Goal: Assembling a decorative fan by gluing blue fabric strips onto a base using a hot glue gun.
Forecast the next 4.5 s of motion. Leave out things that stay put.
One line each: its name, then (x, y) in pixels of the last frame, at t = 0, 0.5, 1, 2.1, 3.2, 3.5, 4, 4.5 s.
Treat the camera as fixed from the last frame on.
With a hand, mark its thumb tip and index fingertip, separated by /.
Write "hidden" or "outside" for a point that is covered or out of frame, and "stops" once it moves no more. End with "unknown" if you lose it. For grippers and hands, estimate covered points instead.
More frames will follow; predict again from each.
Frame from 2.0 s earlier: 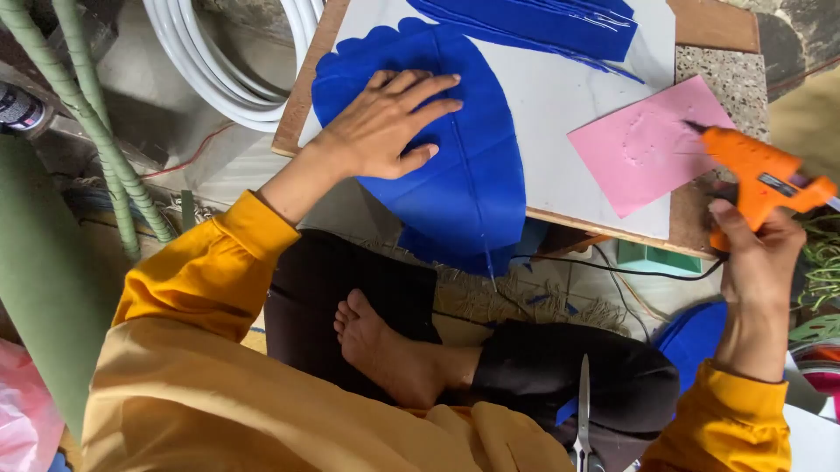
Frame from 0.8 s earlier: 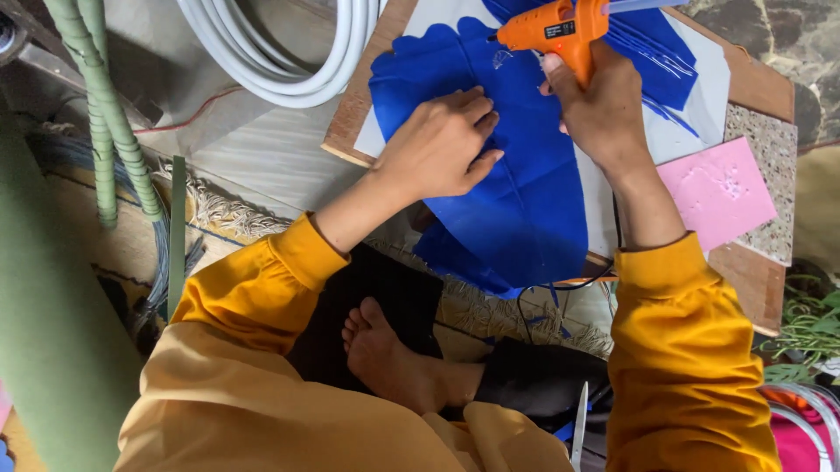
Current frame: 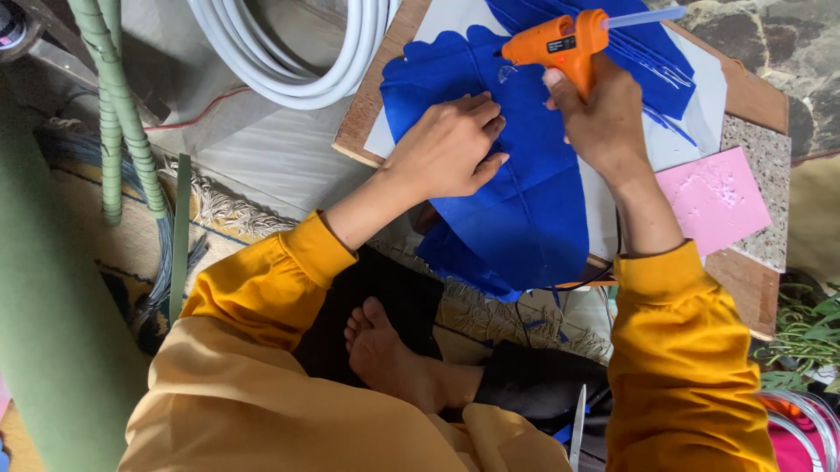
orange hot glue gun: (564, 43) (656, 40) outside (758, 256) stops
blue scalloped fabric petal: (503, 151) (503, 151) (503, 151) (497, 162) (488, 168) (490, 168) (497, 157) (497, 157)
thin blue fabric-covered wire strip: (512, 170) (512, 170) (512, 170) (512, 167) (540, 140) stops
left hand: (499, 154)/(492, 122) (500, 158)/(499, 122) (500, 154)/(506, 119) (500, 150)/(499, 114) (496, 126)/(486, 80) (495, 124)/(489, 68) stops
right hand: (547, 78)/(560, 70) (628, 42)/(611, 36) (821, 239)/(837, 220) (555, 270)/(563, 243) (610, 253)/(609, 228) (610, 258)/(604, 231) (610, 254)/(604, 230) (601, 257)/(596, 231)

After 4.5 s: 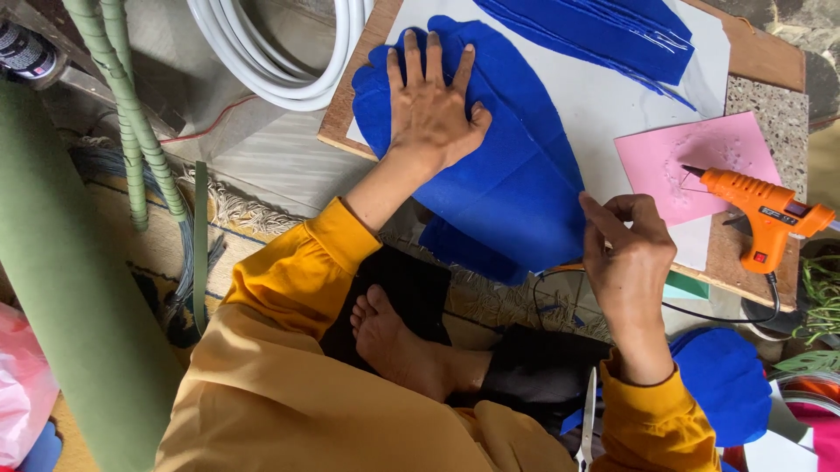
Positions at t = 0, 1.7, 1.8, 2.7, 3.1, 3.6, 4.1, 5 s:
orange hot glue gun: (766, 206) (766, 206) (766, 206) (766, 206) (766, 206) (766, 206) (766, 206) (784, 214)
blue scalloped fabric petal: (479, 147) (479, 147) (479, 147) (479, 147) (479, 147) (479, 147) (492, 127) (482, 143)
thin blue fabric-covered wire strip: (522, 118) (563, 154) (563, 154) (544, 131) (543, 130) (549, 135) (533, 172) (533, 172)
left hand: (478, 102)/(464, 46) (481, 75)/(447, 83) unknown
right hand: (594, 223)/(584, 196) (632, 239)/(636, 225) (626, 244)/(623, 226) (622, 247)/(609, 215) (629, 246)/(612, 214) (635, 245)/(621, 216) (769, 271)/(806, 259) (751, 235)/(761, 223)

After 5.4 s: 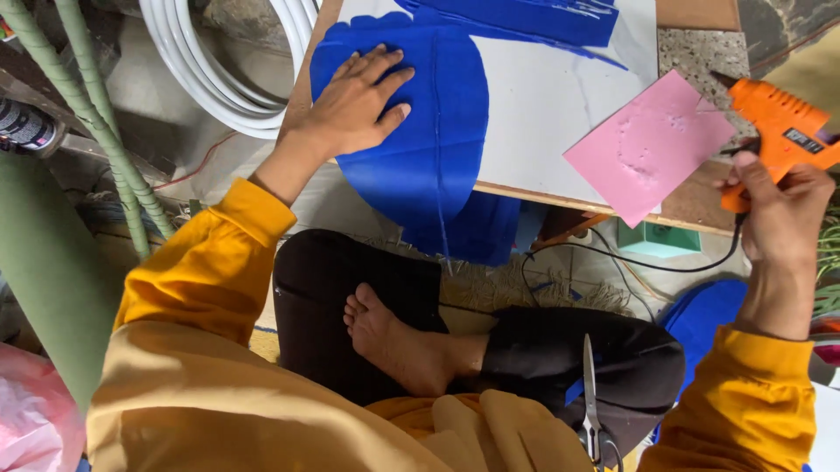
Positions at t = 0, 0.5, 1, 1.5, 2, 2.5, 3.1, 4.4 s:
orange hot glue gun: (790, 128) (803, 123) (839, 164) (824, 183) (805, 169) outside outside outside
blue scalloped fabric petal: (407, 125) (410, 104) (410, 104) (410, 104) (401, 100) (380, 76) (356, 68) (356, 72)
pink paper sheet: (650, 147) (652, 122) stops
left hand: (404, 106)/(406, 68) (449, 53)/(451, 18) (526, 49)/(513, 27) (522, 43)/(521, 10) (406, 113)/(393, 69) (410, 105)/(432, 109) (404, 121)/(409, 88) (403, 112)/(403, 78)
right hand: (749, 156)/(750, 162) (758, 156)/(754, 156) (789, 209)/(787, 198) (774, 225)/(779, 210) (782, 221)/(768, 202) (510, 32)/(511, 16) (434, 24)/(436, 20) (411, 2)/outside

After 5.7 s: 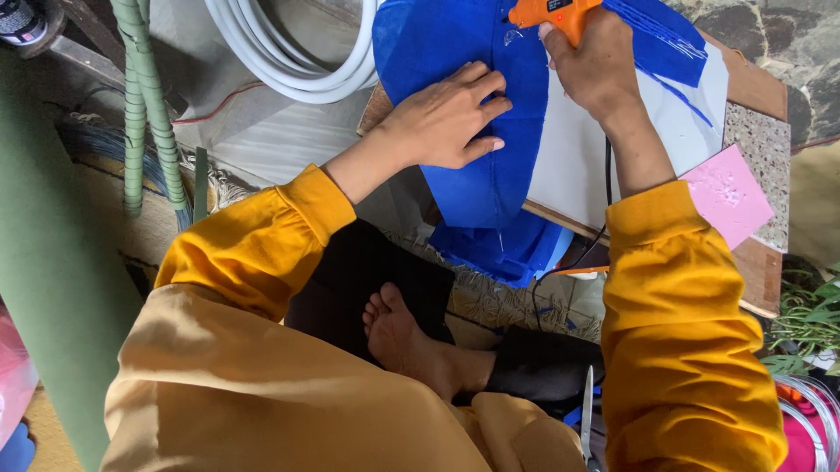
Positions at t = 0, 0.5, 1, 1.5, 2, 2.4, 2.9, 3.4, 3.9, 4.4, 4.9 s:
orange hot glue gun: (558, 10) (565, 24) (566, 51) (571, 73) (581, 115) (591, 147) (600, 172) (610, 193) (635, 207) (774, 238) (765, 252)
left hand: (498, 138)/(501, 101) (487, 122)/(495, 102) (482, 110)/(507, 72) (484, 108)/(511, 53) (484, 102)/(509, 50) (485, 100)/(509, 51) (489, 92)/(510, 38) (491, 89)/(501, 47) (491, 91)/(505, 45) (491, 107)/(509, 56) (497, 138)/(515, 90)
right hand: (544, 30)/(556, 28) (552, 54)/(566, 50) (554, 79)/(572, 79) (561, 101)/(579, 108) (569, 143)/(592, 159) (580, 177)/(600, 180) (588, 199)/(611, 204) (600, 220)/(623, 233) (617, 234)/(634, 245) (739, 257)/(739, 275) (741, 271)/(748, 257)

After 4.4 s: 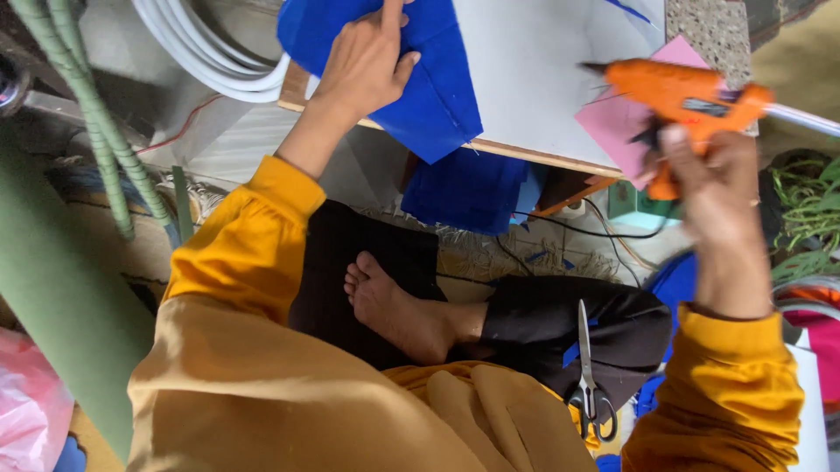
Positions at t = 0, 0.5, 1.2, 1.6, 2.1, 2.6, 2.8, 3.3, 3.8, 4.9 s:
orange hot glue gun: (693, 100) (712, 128) (708, 118) stops
blue scalloped fabric petal: (391, 52) (391, 52) (403, 85) (402, 91) (399, 75) stops
thin blue fabric-covered wire strip: (427, 72) (427, 72) (450, 97) (521, 108) (450, 73) (452, 76) (450, 74) (449, 72) (448, 69) (464, 59)
left hand: (407, 53)/outside (413, 80)/(405, 23) (421, 79)/(414, 29) (372, 65)/(348, 21) (374, 55)/outside (375, 53)/(383, 8) (374, 61)/(401, 14) (396, 65)/(428, 52) (408, 61)/(430, 50) (418, 60)/(434, 36)
right hand: (672, 133)/(677, 151) (701, 155)/(705, 138) (518, 165)/(527, 138) (559, 135)/(550, 114) (544, 150)/(532, 126) (549, 152)/(534, 126) (548, 153)/(532, 129) (537, 160)/(525, 138) (540, 152)/(526, 130) (558, 141)/(541, 119)

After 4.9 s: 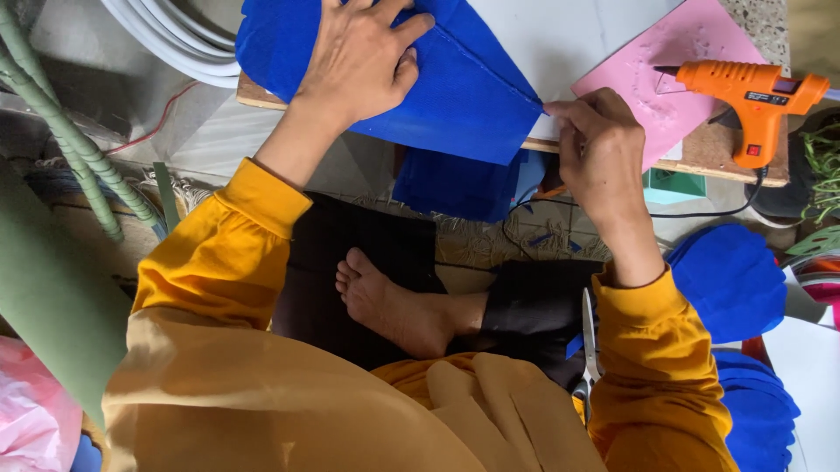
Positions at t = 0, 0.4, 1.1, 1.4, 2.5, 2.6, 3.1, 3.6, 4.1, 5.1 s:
blue scalloped fabric petal: (394, 63) (394, 63) (394, 63) (394, 63) (424, 55) (434, 63) (441, 42) (428, 50) stops
thin blue fabric-covered wire strip: (457, 45) (456, 43) (448, 24) stops
left hand: (406, 47)/(423, 17) (407, 48)/(423, 18) (406, 46)/(425, 25) (405, 43)/(425, 26) (355, 50)/(351, 12) (375, 56)/(368, 19) (363, 22)/outside (360, 22)/outside (344, 0)/outside (378, 82)/(353, 21)
right hand: (571, 128)/(550, 106) (569, 127)/(544, 109) (476, 78)/(462, 48) (464, 70)/(460, 53) (545, 57)/(559, 51) (540, 59)/(550, 52) outside outside outside (471, 79)/(453, 58)

